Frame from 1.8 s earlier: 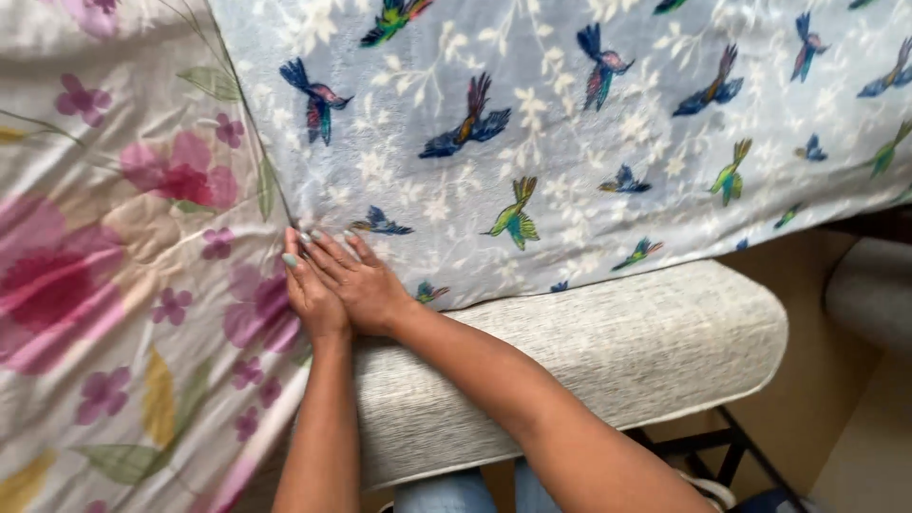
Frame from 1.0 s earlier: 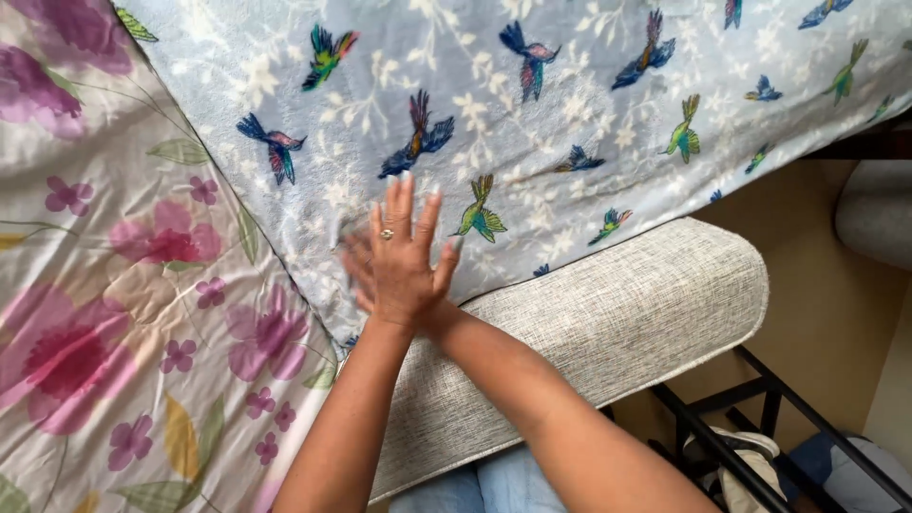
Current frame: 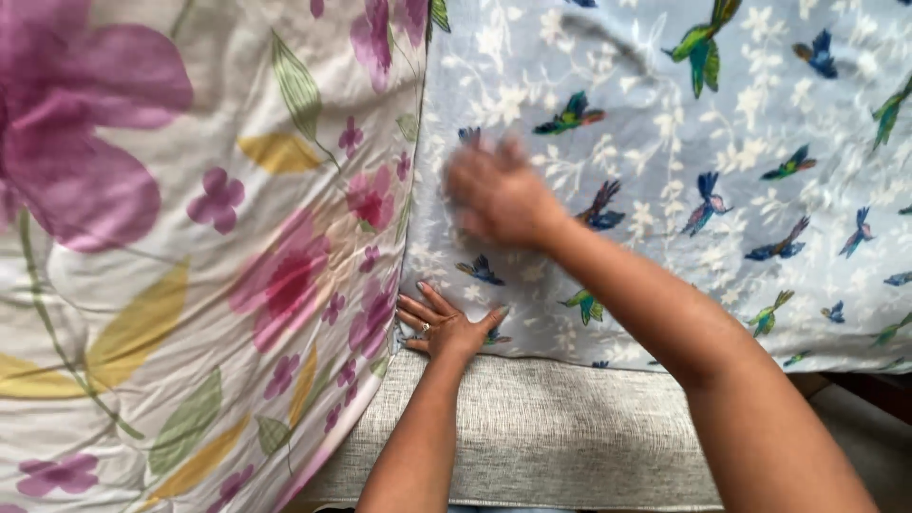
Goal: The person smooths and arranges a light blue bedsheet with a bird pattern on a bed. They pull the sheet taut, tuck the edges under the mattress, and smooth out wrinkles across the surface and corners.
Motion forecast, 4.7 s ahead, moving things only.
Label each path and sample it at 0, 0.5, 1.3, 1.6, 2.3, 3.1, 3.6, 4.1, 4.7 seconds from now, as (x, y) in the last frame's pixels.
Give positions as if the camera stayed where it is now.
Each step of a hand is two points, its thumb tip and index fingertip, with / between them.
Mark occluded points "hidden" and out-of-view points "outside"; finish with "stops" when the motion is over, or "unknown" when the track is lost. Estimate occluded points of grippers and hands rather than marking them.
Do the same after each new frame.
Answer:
light blue bird-pattern sheet: (656, 171) (666, 160) (672, 160) (659, 166) (648, 180) (587, 182) (564, 192) (559, 211) (538, 172)
left hand: (507, 306)/(416, 287) (506, 307)/(419, 286) (501, 317)/(411, 292) (499, 316)/(409, 294) (498, 315)/(405, 294) (498, 308)/(409, 287) (482, 325)/(435, 317) (471, 341)/(412, 270) (421, 241)/(440, 220)

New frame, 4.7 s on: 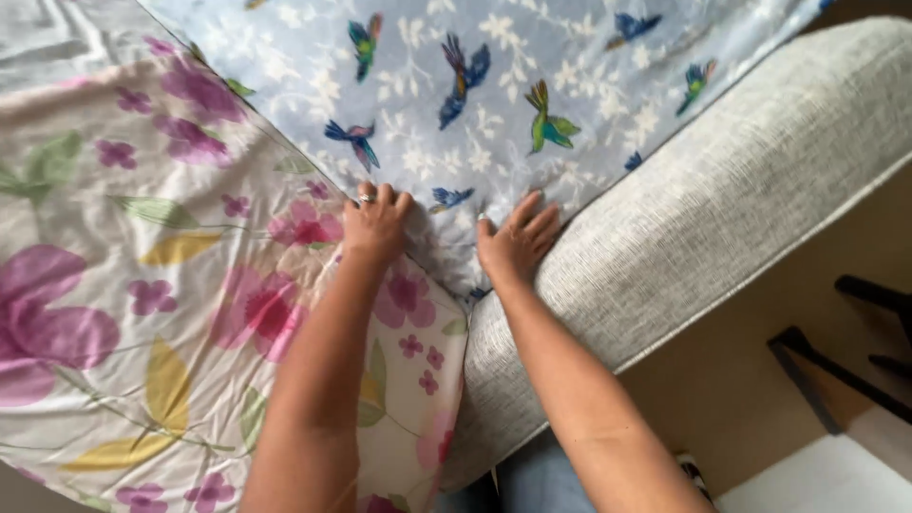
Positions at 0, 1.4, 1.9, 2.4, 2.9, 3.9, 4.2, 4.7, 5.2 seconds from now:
light blue bird-pattern sheet: (470, 100) outside stops
left hand: (406, 233)/(403, 207) (214, 424)/(207, 359) (190, 420)/(206, 355) (191, 422)/(197, 361) (196, 421)/(202, 362) (48, 302)/(63, 258) (52, 302)/(75, 257) (45, 341)/(78, 279) outside
right hand: (484, 219)/(531, 191) (540, 314)/(558, 282) (502, 337)/(535, 296) (400, 464)/(446, 436) (434, 450)/(406, 461) (459, 456)/(465, 446) (462, 454)/(468, 448) (454, 506)/outside outside

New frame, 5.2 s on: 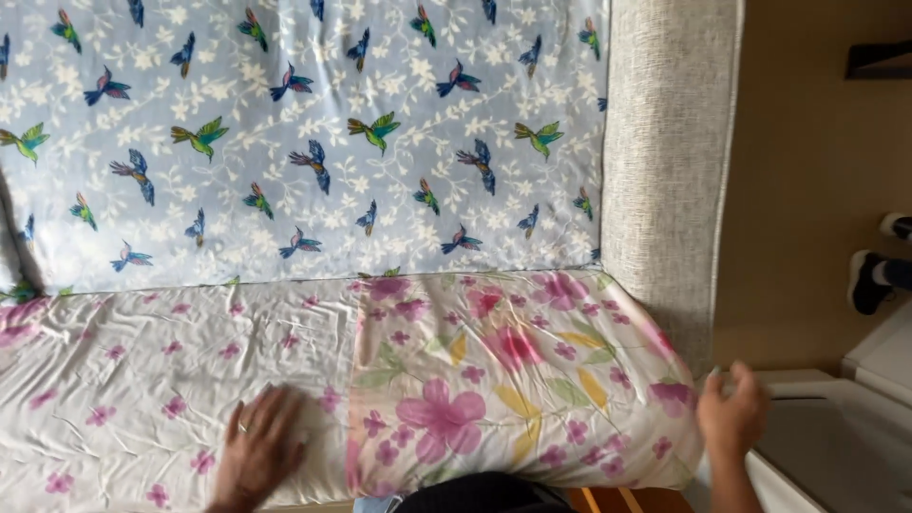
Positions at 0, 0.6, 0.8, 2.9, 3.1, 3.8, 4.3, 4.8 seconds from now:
light blue bird-pattern sheet: (314, 135) (342, 174) (344, 192) (377, 157) (376, 159) (382, 168) stops
left hand: (309, 432)/(301, 387) (400, 211)/(382, 183) (338, 226)/(313, 207) (455, 211)/(451, 178) (457, 258)/(468, 235) (393, 198)/(380, 170) stops
right hand: (708, 373)/(729, 360) (426, 210)/(433, 181) (388, 236)/(387, 214) (562, 28)/(594, 31) unknown

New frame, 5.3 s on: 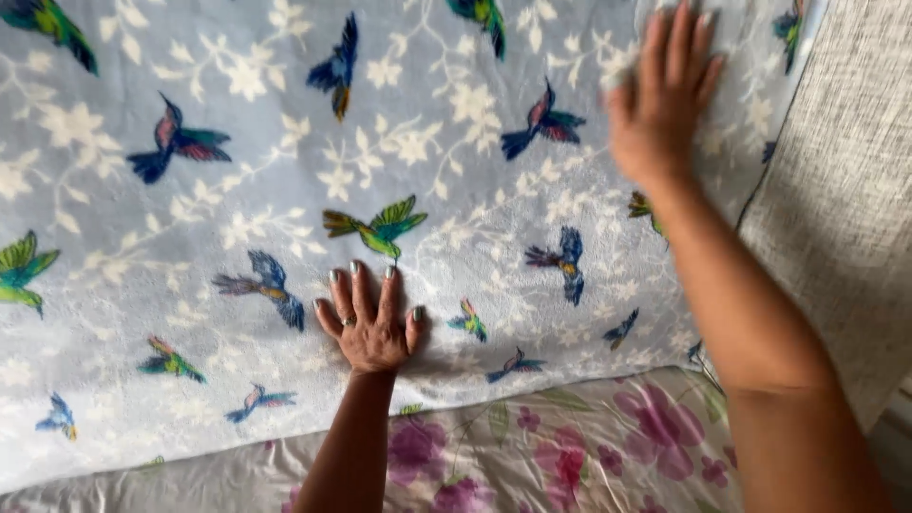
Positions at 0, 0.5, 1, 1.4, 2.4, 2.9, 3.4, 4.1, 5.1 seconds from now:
light blue bird-pattern sheet: (370, 200) (289, 265) (229, 296) (254, 292) outside outside (3, 252) outside outside
left hand: (420, 311)/(397, 267) (347, 324)/(310, 286) (40, 404)/outside outside outside outside outside outside outside
right hand: (628, 64)/(670, 7) (485, 295)/(507, 258) (231, 449)/(216, 406) (499, 330)/(520, 299) (10, 403)/outside outside outside outside outside

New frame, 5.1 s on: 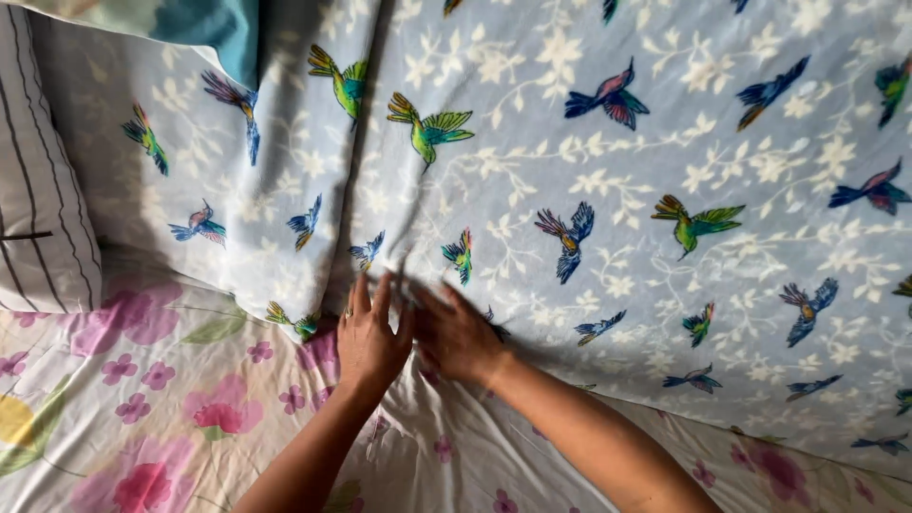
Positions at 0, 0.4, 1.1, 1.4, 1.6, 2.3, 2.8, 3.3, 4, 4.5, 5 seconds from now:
light blue bird-pattern sheet: (527, 192) (534, 191) (541, 218) (561, 218) (594, 217) (699, 267) (723, 283) (723, 275) (758, 300) (738, 298) (554, 240)
left hand: (401, 299)/(369, 269) (301, 253)/(287, 232) (353, 325)/(335, 309) (423, 343)/(418, 336) (426, 334)/(420, 324) (573, 371)/(560, 359) (706, 412)/(689, 394) (736, 423)/(711, 414) (743, 426)/(793, 417) (676, 317)/(674, 272) (512, 393)/(512, 365)
right hand: (425, 341)/(409, 321) (424, 250)/(414, 212) (522, 332)/(503, 325) (577, 358)/(556, 353) (596, 358)/(571, 360) (753, 397)/(729, 394) (829, 416)/(794, 414) outside (808, 404)/(810, 373) (846, 390)/(856, 364) (553, 273)/(573, 236)

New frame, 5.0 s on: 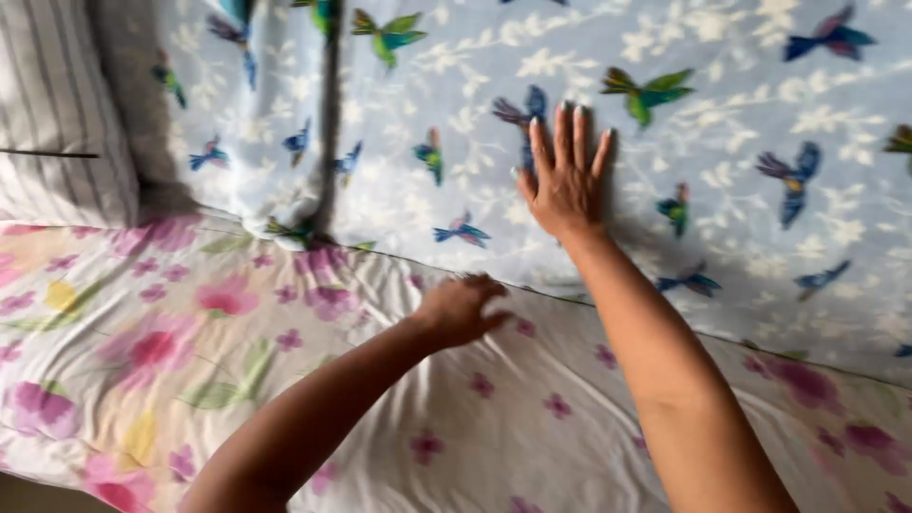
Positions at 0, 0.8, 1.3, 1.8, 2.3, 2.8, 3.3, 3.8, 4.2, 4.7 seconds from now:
light blue bird-pattern sheet: (520, 150) (453, 128) (439, 135) (427, 144) (425, 143) (430, 139) (441, 146) (440, 147) (433, 136) (453, 134)
left hand: (499, 315)/(501, 293) (222, 173)/(221, 161) (217, 226)/(205, 200) (161, 244)/(144, 220) (138, 252)/(109, 203) (197, 244)/(189, 252) (204, 217)/(180, 232) (215, 281)/(217, 258) (263, 228)/(246, 217) (294, 256)/(284, 243)
right hand: (520, 178)/(532, 134) (280, 232)/(294, 226) (270, 231)/(259, 212) (254, 212)/(252, 205) (273, 216)/(267, 205) (249, 243)/(252, 237) (247, 232)/(249, 220) (257, 222)/(261, 216) (309, 178)/(292, 194) (281, 238)/(325, 240)

